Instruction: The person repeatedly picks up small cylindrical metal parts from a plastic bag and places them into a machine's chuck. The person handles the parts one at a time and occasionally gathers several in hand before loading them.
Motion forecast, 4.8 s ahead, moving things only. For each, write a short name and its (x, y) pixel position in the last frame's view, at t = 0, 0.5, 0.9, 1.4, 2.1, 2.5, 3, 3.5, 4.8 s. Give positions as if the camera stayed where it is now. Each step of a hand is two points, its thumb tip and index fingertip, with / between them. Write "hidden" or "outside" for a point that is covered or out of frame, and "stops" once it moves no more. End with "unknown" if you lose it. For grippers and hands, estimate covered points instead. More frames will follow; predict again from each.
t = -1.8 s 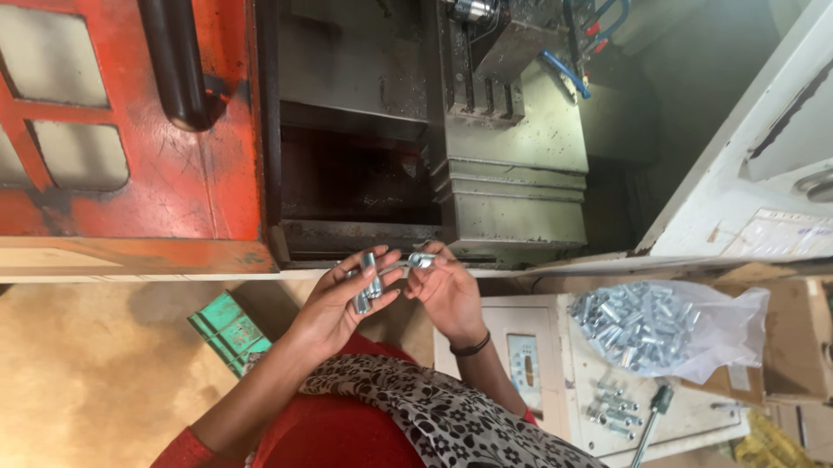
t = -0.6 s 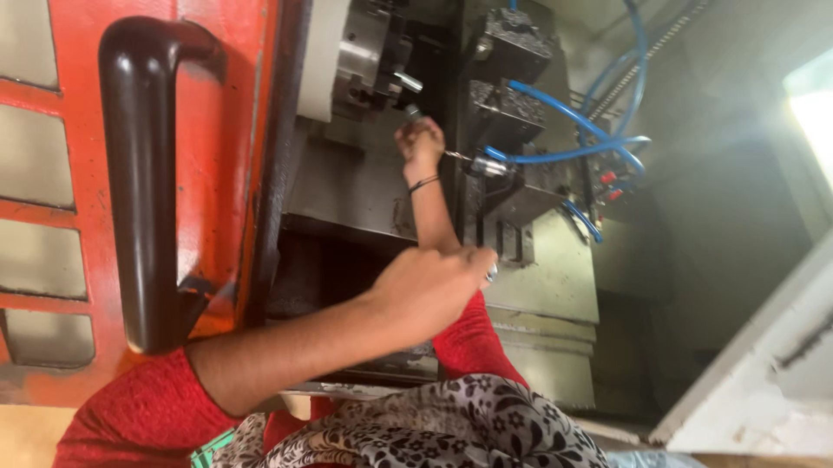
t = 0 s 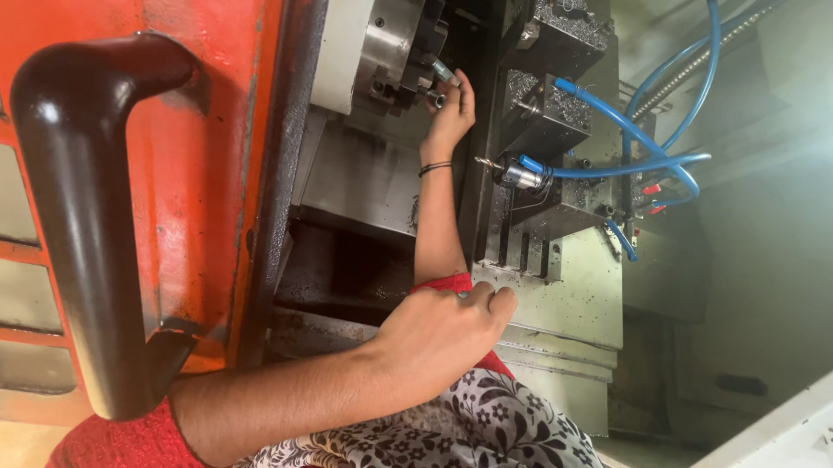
small cylindrical metal sleeve: (436, 100) (431, 92) (425, 91) (425, 93) (521, 368) (798, 467) outside outside hidden
small cylindrical metal sleeve: (445, 73) (434, 67) (428, 65) (430, 64) hidden hidden hidden hidden hidden
small cylindrical metal sleeve: hidden hidden hidden hidden (472, 370) outside outside outside outside
left hand: (459, 331)/(483, 301) (459, 341)/(485, 310) (455, 350)/(486, 313) (456, 350)/(483, 321) (474, 386)/(464, 365) outside outside outside outside
right hand: (457, 85)/(461, 74) (449, 71)/(440, 73) (445, 67)/(435, 82) (437, 70)/(435, 65) (545, 359)/(535, 339) (822, 456)/outside outside outside outside

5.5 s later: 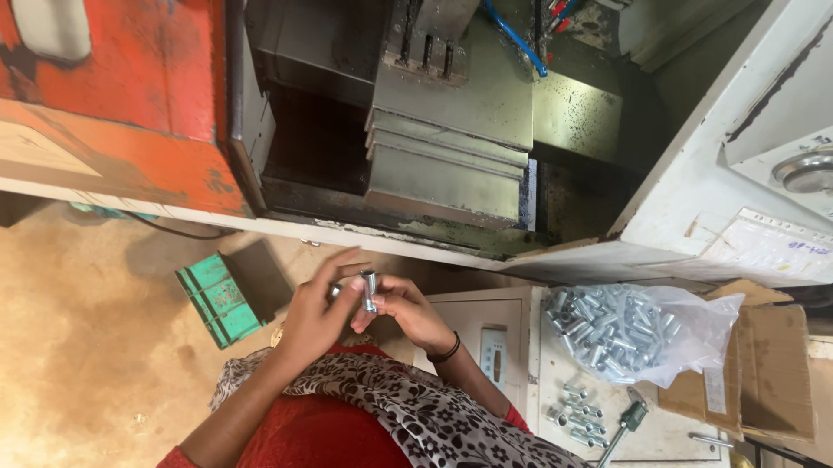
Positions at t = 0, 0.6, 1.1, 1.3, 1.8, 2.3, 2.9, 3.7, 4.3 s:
small cylindrical metal sleeve: (368, 290) (348, 253) (361, 232) (370, 208) (372, 50) outside outside outside outside
small cylindrical metal sleeve: (336, 291) (288, 246) (286, 237) (288, 208) (417, 42) hidden hidden hidden hidden
left hand: (353, 282)/(352, 252) (286, 241)/(295, 221) (278, 213)/(312, 217) (285, 185)/(316, 201) (419, 46)/(435, 22) outside outside (375, 1)/outside (376, 14)/outside
right hand: (376, 296)/(359, 299) (348, 261)/(337, 249) (359, 236)/(355, 225) (366, 213)/(366, 199) (416, 100)/(417, 89) outside outside outside outside

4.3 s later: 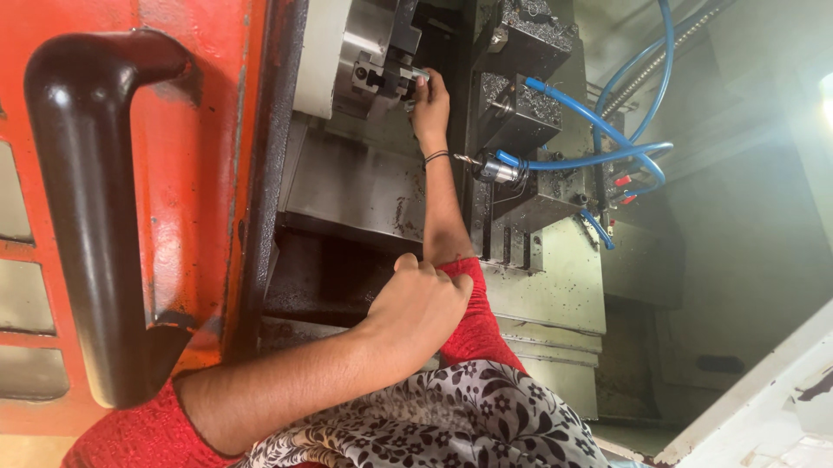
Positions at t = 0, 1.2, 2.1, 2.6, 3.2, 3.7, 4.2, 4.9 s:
small cylindrical metal sleeve: (410, 105) hidden (744, 459) outside outside outside hidden hidden
small cylindrical metal sleeve: hidden hidden (473, 443) outside outside outside outside outside
left hand: (423, 317)/(439, 293) (432, 318)/(447, 294) (492, 463)/(477, 432) outside outside outside outside outside
right hand: (423, 76)/(417, 77) (436, 78)/(416, 102) (777, 439)/(813, 410) outside outside outside outside outside

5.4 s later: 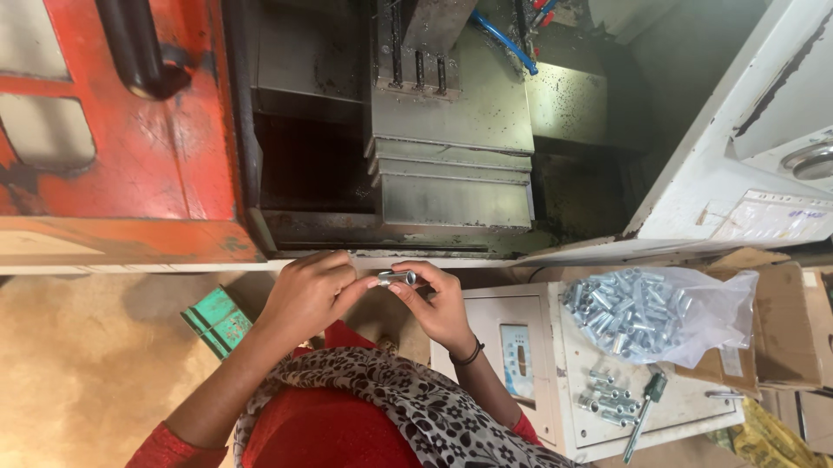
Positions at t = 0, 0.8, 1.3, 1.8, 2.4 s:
small cylindrical metal sleeve: (397, 277) (425, 188) (382, 14) outside outside
left hand: (372, 283)/(344, 288) (410, 202)/(391, 189) (437, 83)/(417, 73) (379, 64)/(374, 53) (364, 67)/(366, 43)
right hand: (394, 287)/(395, 268) (424, 198)/(427, 175) (403, 73)/(397, 46) outside outside

